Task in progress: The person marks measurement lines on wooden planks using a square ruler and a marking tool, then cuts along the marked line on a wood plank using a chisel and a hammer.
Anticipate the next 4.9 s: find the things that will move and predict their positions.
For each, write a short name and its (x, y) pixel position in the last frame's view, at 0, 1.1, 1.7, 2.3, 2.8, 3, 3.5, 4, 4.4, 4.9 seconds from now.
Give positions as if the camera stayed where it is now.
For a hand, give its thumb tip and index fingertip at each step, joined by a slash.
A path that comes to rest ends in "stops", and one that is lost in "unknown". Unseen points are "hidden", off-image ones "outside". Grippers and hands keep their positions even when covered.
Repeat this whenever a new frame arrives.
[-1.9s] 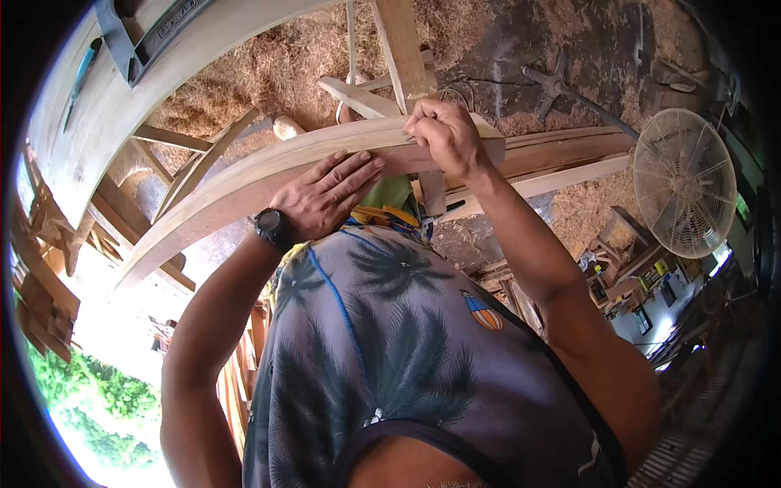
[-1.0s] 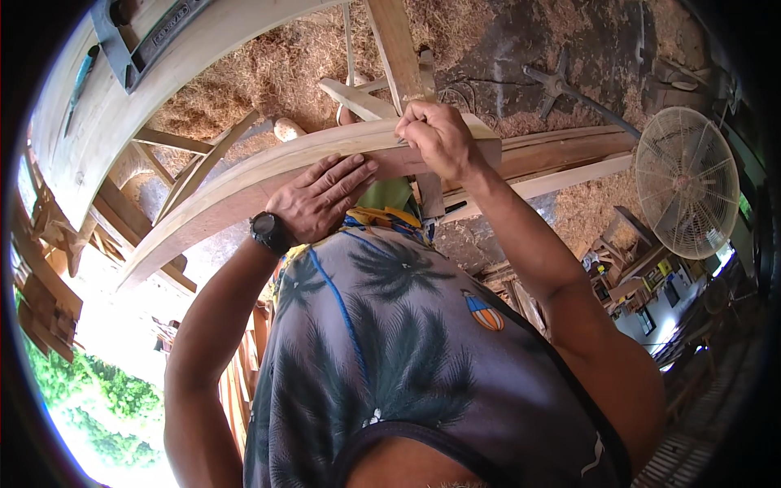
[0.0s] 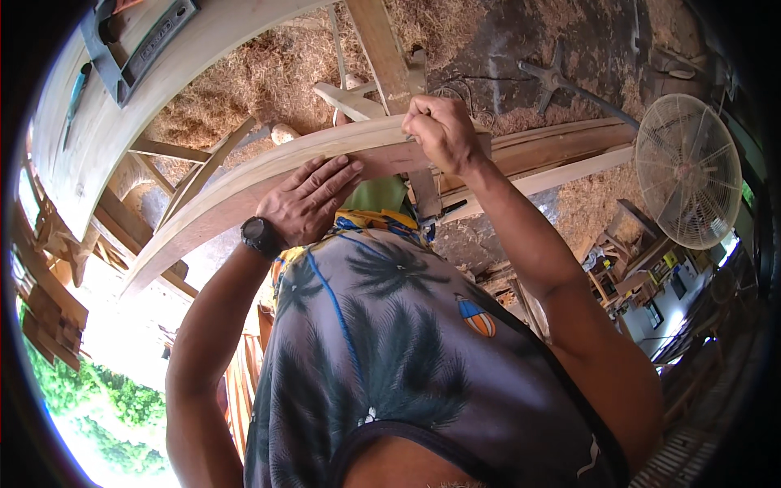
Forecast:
thin reddish curved wooden template: (264, 195) (261, 198) (238, 206) (220, 202) (207, 211) (216, 213) (225, 213) stops
short pencil: (410, 137) (411, 136) (335, 115) (363, 100) (354, 98) (347, 109) (339, 115) (332, 110) (272, 165) (269, 172)
left hand: (329, 202)/(357, 174) (328, 199)/(357, 173) (337, 200)/(355, 180) (248, 243)/(246, 230) (226, 226)/(197, 196) (227, 225)/(200, 199) stops
right hand: (413, 114)/(415, 126) (412, 112)/(412, 122) (323, 108)/(318, 105) (351, 88)/(345, 83) (339, 87)/(339, 81) (332, 97)/(335, 91) (326, 109)/(329, 105) (323, 104)/(322, 104) (269, 153)/(277, 161) (264, 157)/(271, 161)

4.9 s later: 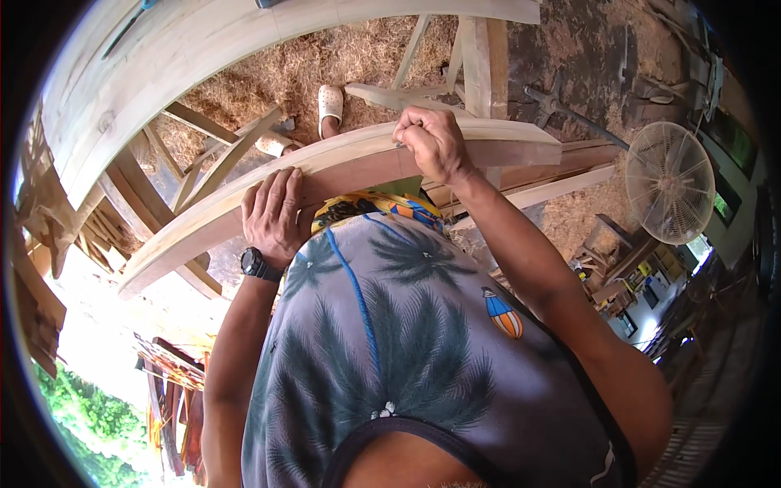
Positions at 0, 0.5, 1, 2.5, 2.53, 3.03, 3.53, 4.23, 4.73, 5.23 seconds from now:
thin reddish curved wooden template: (323, 184) (325, 182) (328, 184) (317, 188) (315, 190) (268, 201) (258, 207) (264, 205) stops
short pencil: (402, 143) (400, 144) (395, 136) (359, 147) (357, 144) (248, 173) (281, 163) (286, 175) stops
left hand: (310, 201)/(298, 165) (307, 202)/(297, 166) (311, 203)/(300, 165) (315, 202)/(301, 166) (315, 202)/(302, 166) (321, 205)/(320, 178) (325, 216)/(332, 193) (316, 228)/(328, 206) stops
right hand: (407, 125)/(400, 133) (406, 124)/(399, 133) (402, 122)/(394, 133) (362, 126)/(358, 143) (362, 124)/(357, 143) (247, 169)/(247, 168) (279, 157)/(278, 157) (289, 157)/(291, 160) stops

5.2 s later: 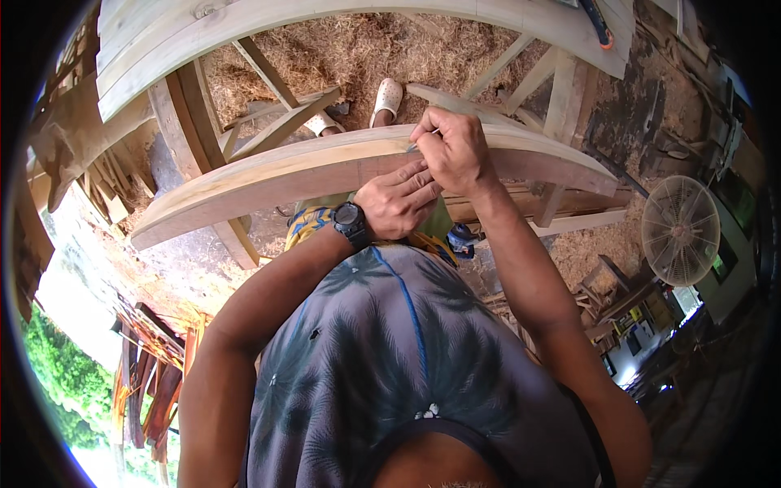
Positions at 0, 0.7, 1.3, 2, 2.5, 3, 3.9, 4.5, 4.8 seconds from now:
thin reddish curved wooden template: (364, 170) (360, 175) (361, 175) (362, 174) (350, 164) (317, 158) (280, 173) stops
short pencil: (414, 146) (371, 148) (370, 150) (373, 151) (387, 124) (396, 120) (431, 111) (442, 107) (443, 108)
left hand: (420, 209)/(432, 190) (412, 211)/(433, 196) (416, 211)/(440, 193) (417, 214)/(436, 198) (427, 222)/(432, 200) (217, 204)/(180, 191) (171, 224)/(157, 208) (173, 220)/(149, 203) (170, 223)/(156, 207)
right hand: (426, 126)/(421, 130) (380, 129)/(376, 134) (377, 129)/(377, 134) (377, 128)/(378, 133) (397, 113)/(386, 118) (403, 114)/(392, 115) (438, 102)/(430, 101) (448, 100)/(439, 100) (448, 99)/(440, 100)

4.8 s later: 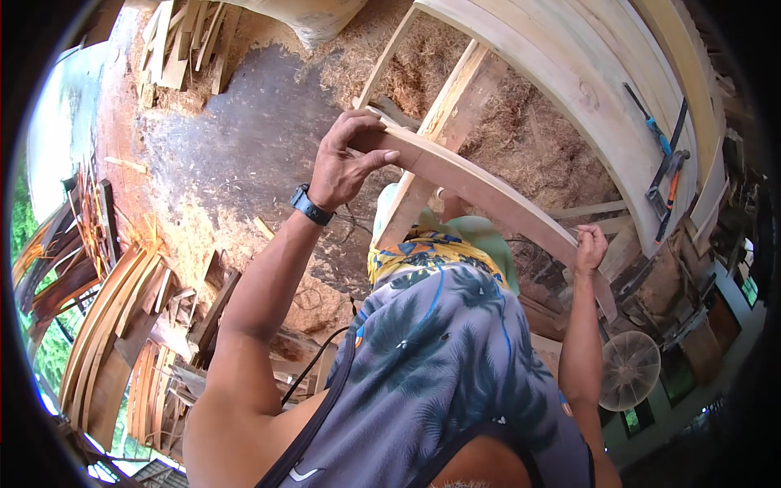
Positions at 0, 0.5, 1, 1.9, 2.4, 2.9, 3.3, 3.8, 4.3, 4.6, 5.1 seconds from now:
thin reddish curved wooden template: (500, 205) (508, 206) (517, 213) (519, 213) (513, 208) (511, 207) (506, 201) stops
short pencil: (578, 232) (573, 214) (437, 152) (430, 157) (425, 146) (414, 145) (382, 130) (385, 133) (385, 134) (383, 131) (461, 133)
right hand: (585, 229)/(579, 226) (576, 212)/(571, 209) (451, 144)/(440, 148) (447, 144)/(439, 148) (436, 134)/(433, 142) (425, 130)/(423, 140) (398, 116)/(389, 121) (402, 118)/(394, 124) (396, 117)/(398, 129) (394, 116)/(395, 127) (474, 134)/(464, 131)

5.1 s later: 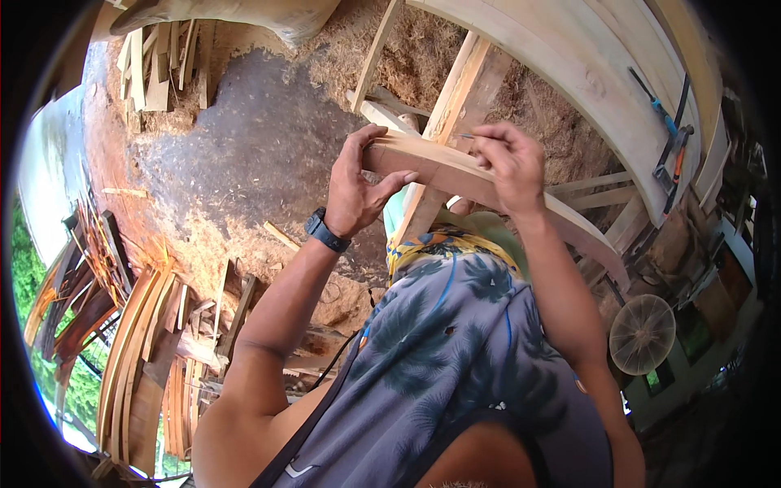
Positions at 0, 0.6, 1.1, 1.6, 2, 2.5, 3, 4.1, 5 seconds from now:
thin reddish curved wooden template: (519, 203) (523, 212) (528, 207) (546, 217) (611, 195) (659, 101) (650, 86) (661, 108) (661, 108)
pale wooden plank: (525, 187) (525, 187) (525, 187) (525, 187) (525, 187) (525, 187) (525, 187) (554, 208) (553, 257)
left hand: (414, 174)/(382, 126) (371, 183)/(364, 167) (355, 172)/(345, 170) (331, 148)/(311, 148) (327, 133)/(333, 112) (472, 215)/(465, 211) (442, 238)/(436, 235) (529, 204)/(526, 161) (502, 242)/(540, 210)
right hand: (484, 137)/(474, 134) (564, 224)/(574, 199) (578, 236)/(593, 206) (592, 248)/(609, 222) (637, 247)/(654, 237) (665, 142)/(683, 135) (658, 110)/(675, 100) (620, 227)/(624, 216) (655, 153)/(661, 140)

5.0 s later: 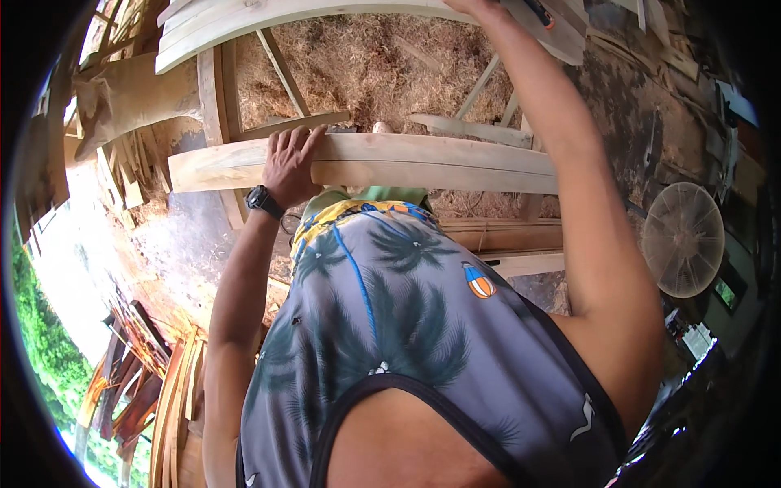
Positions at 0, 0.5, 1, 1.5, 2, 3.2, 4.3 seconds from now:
pale wooden plank: (376, 160) (433, 144) stops
short pencil: hidden hidden hidden hidden hidden (530, 217) (531, 146)
dark metal square ruler: outside outside (438, 109) (428, 164) (512, 174) (514, 155) (516, 160)
left hand: (324, 179)/(325, 123) (329, 178)/(331, 123) (340, 184)/(350, 124) (412, 184)/(413, 172) (493, 153)/(471, 153) (515, 135)/(517, 107) (516, 138)/(512, 110)
right hand: outside (473, 10)/outside (455, 148)/(458, 125) (427, 225)/(458, 203) (507, 237)/(527, 232) (532, 217)/(530, 209) (534, 150)/(530, 146)

